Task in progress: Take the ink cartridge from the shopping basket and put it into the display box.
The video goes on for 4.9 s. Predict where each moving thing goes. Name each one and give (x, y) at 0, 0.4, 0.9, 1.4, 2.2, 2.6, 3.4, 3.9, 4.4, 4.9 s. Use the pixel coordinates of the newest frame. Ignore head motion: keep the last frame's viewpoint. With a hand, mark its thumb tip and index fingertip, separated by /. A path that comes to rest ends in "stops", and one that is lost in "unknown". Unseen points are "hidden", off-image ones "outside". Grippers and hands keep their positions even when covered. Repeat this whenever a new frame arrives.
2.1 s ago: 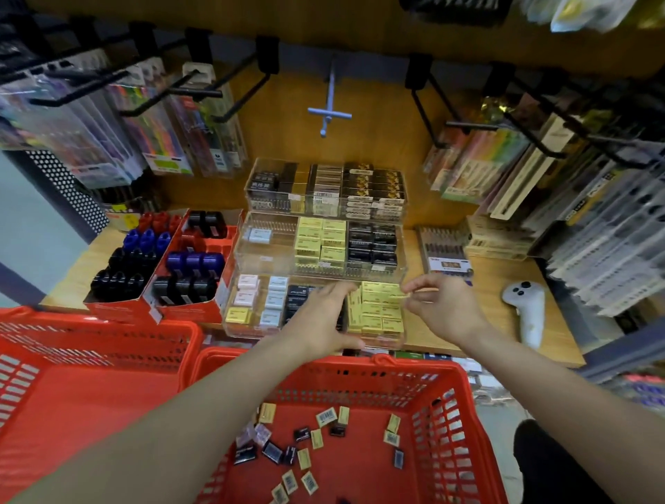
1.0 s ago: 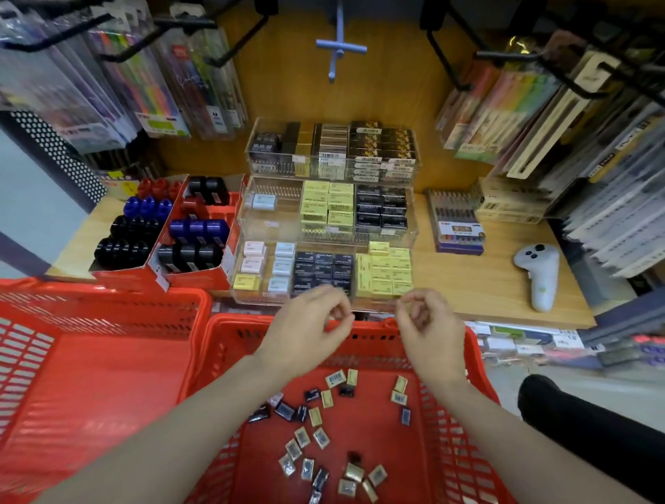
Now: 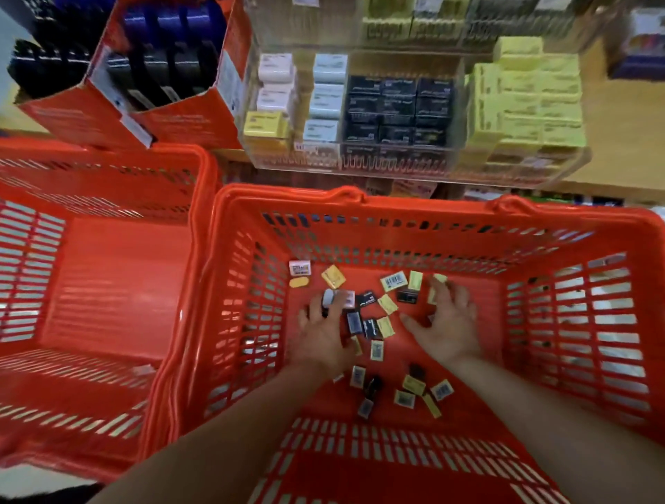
small yellow box: hidden hidden (437, 316) (437, 316) (437, 316) (436, 317) (626, 68) (575, 66) (580, 44) (606, 15)
bunch of small yellow and black boxes: hidden hidden hidden (336, 338) (352, 358) (355, 330) (359, 171) (424, 151) (435, 132) (458, 138)
small yellow box: hidden hidden hidden hidden hidden hidden hidden (500, 99) (517, 54) outside
pale yellow box: hidden hidden hidden hidden hidden (356, 322) (373, 82) (426, 65) (428, 24) outside
left hand: (356, 340)/(341, 287) (346, 351)/(344, 302) (352, 379)/(352, 323) (341, 337)/(345, 322) (374, 335)/(372, 343) (371, 329)/(368, 321) (450, 66)/(443, 112) (506, 41)/(464, 97) outside/(476, 79) outside/(540, 23)
right hand: (402, 315)/(434, 277) (365, 312)/(404, 272) (372, 354)/(376, 302) (380, 366)/(380, 320) (451, 327)/(446, 319) (425, 316)/(438, 295) (619, 85)/(659, 23) (601, 75)/(596, 51) (585, 55)/(596, 25) (596, 13)/outside

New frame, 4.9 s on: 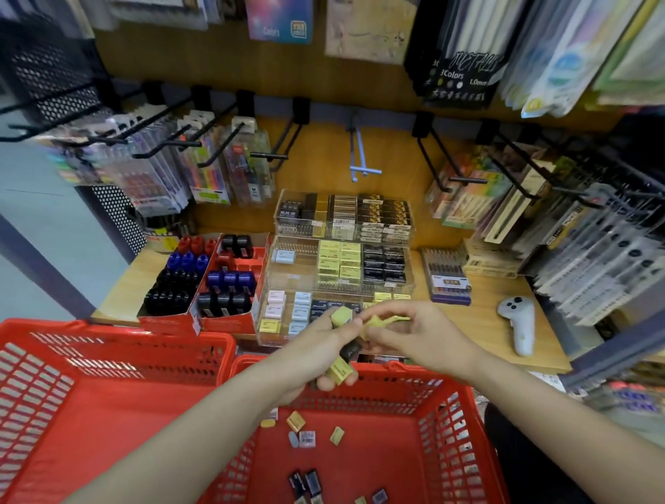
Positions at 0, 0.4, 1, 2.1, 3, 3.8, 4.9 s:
bunch of small yellow and black boxes: (344, 353) (332, 359) (333, 371) (338, 376) (339, 380) hidden (312, 313)
small yellow box: (374, 322) (410, 309) (404, 310) (402, 308) (394, 302) (402, 306) hidden
pale yellow box: (342, 316) (335, 336) hidden hidden hidden (351, 339) (374, 269)
left hand: (363, 318)/(363, 323) (340, 318)/(348, 348) (357, 319)/(356, 343) (363, 323)/(361, 346) (364, 326)/(364, 348) (376, 344)/(363, 337) (318, 315)/(323, 292)
right hand: (365, 333)/(358, 319) (405, 317)/(403, 309) (404, 306)/(415, 307) (392, 311)/(407, 296) (398, 315)/(374, 287) (387, 313)/(404, 291) (379, 271)/(379, 261)

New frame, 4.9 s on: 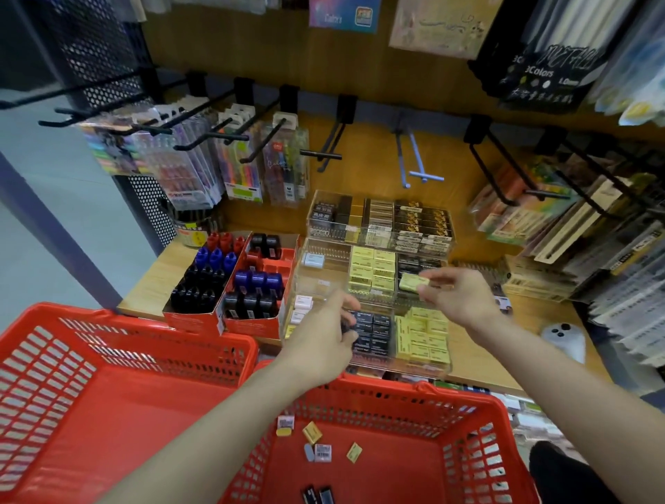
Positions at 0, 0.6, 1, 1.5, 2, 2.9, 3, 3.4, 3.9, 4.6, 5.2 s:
bunch of small yellow and black boxes: (346, 326) (344, 311) (344, 309) (331, 373) (356, 356) (321, 380) (319, 373) (332, 356) hidden hidden hidden
pale yellow box: (412, 283) (385, 276) stops
small black box: hidden hidden (361, 301) (417, 324) (394, 351) (349, 335) (349, 337) hidden hidden hidden hidden
small black box: hidden hidden hidden hidden hidden (321, 380) (320, 376) (334, 347) (331, 353) (370, 340) (365, 335)
small black box: hidden hidden hidden hidden hidden hidden hidden hidden hidden (320, 330) (337, 335)
left hand: (352, 329)/(359, 305) (373, 316)/(360, 291) (382, 314)/(368, 278) (360, 342)/(354, 332) (377, 342)/(375, 334) (339, 355)/(347, 362) (334, 349)/(338, 352) (349, 346)/(341, 334) (346, 360)/(340, 334) (328, 341)/(333, 319) (343, 341)/(342, 325)
right hand: (418, 285)/(418, 274) (383, 282)/(389, 265) (380, 276)/(374, 275) (413, 325)/(407, 306) (391, 365)/(388, 338) (349, 341)/(354, 330) (347, 344)/(354, 334) (345, 327)/(345, 324) (335, 360)/(334, 351) (369, 340)/(369, 323) (361, 337)/(368, 324)

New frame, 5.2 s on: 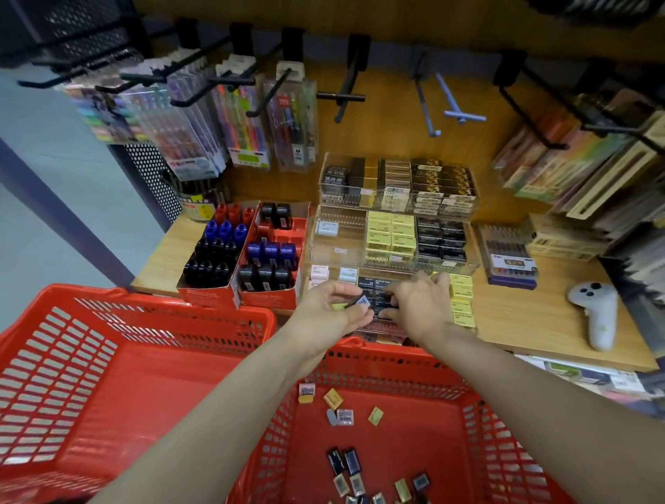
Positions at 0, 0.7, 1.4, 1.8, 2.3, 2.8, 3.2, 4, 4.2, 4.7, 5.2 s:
small black box: (359, 303) (403, 312) (407, 296) (396, 300) hidden hidden hidden hidden hidden hidden hidden
small yellow box: (339, 306) (353, 303) (348, 292) (353, 291) (400, 298) (465, 309) (442, 292) (450, 290) (450, 290) hidden hidden
left hand: (367, 309)/(364, 293) (364, 317)/(375, 286) (351, 291)/(343, 284) (354, 288)/(349, 283) (397, 298)/(397, 289) (460, 300)/(456, 298) (433, 292)/(427, 272) (443, 328)/(427, 281) (437, 324)/(428, 279) (420, 335)/(425, 319) (349, 496)/(340, 436)
right hand: (381, 305)/(387, 292) (405, 325)/(400, 290) (403, 302)/(393, 276) (410, 304)/(396, 289) (469, 287)/(462, 272) (463, 320)/(463, 301) (444, 296)/(448, 280) (445, 304)/(458, 284) (449, 297)/(459, 274) (462, 343)/(455, 339) outside/(430, 459)

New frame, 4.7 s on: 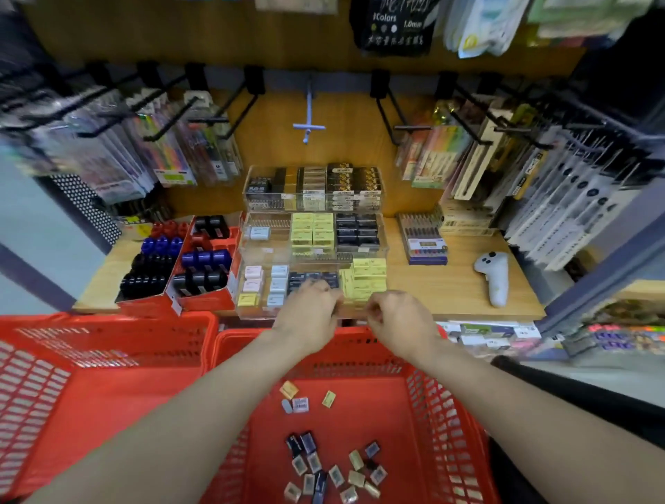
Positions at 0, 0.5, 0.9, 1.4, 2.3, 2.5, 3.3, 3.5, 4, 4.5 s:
bunch of small yellow and black boxes: hidden hidden hidden hidden (283, 438) (272, 443) (283, 436) (293, 411) (285, 378) (288, 331)
small yellow box: hidden hidden hidden (328, 444) (328, 444) (327, 446) (327, 427) (337, 372) (341, 317) (336, 291)
left hand: (335, 312)/(340, 299) (298, 471)/(290, 422) (306, 496)/(295, 449) (311, 446)/(307, 414) (296, 418)/(299, 421) (288, 424)/(287, 429) (300, 414)/(300, 420) (316, 380)/(313, 389) (326, 314)/(329, 345) (327, 283)/(332, 301)
right hand: (371, 315)/(368, 313) (370, 487)/(374, 428) (350, 498)/(356, 432) (342, 447)/(329, 414) (330, 443)/(332, 423) (293, 469)/(329, 440) (325, 413)/(323, 409) (336, 363)/(328, 364) (318, 329)/(312, 318) (344, 287)/(330, 274)

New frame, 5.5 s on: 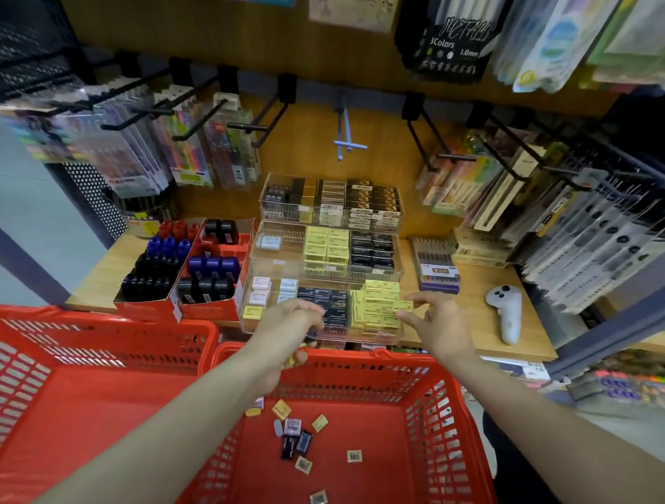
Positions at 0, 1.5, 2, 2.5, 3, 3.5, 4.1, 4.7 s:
bunch of small yellow and black boxes: (295, 353) (304, 430) (298, 417) (325, 376) (331, 361) (332, 356) (318, 328) (309, 312)
small yellow box: (354, 456) (354, 456) (349, 448) (393, 360) (398, 318) (396, 312) (390, 309) hidden
small black box: hidden (318, 408) (305, 405) (334, 357) (343, 336) (343, 333) (347, 330) (345, 310)
left hand: (319, 322)/(328, 310) (317, 411)/(325, 406) (308, 403)/(313, 408) (335, 357)/(344, 351) (346, 333)/(341, 325) (346, 328)/(342, 321) (349, 331)/(345, 322) (331, 310)/(329, 305)
right hand: (396, 309)/(405, 296) (377, 467)/(374, 451) (349, 449)/(349, 443) (393, 361)/(389, 361) (394, 316)/(398, 316) (383, 314)/(404, 309) (383, 311)/(402, 304) (347, 331)/(347, 303)

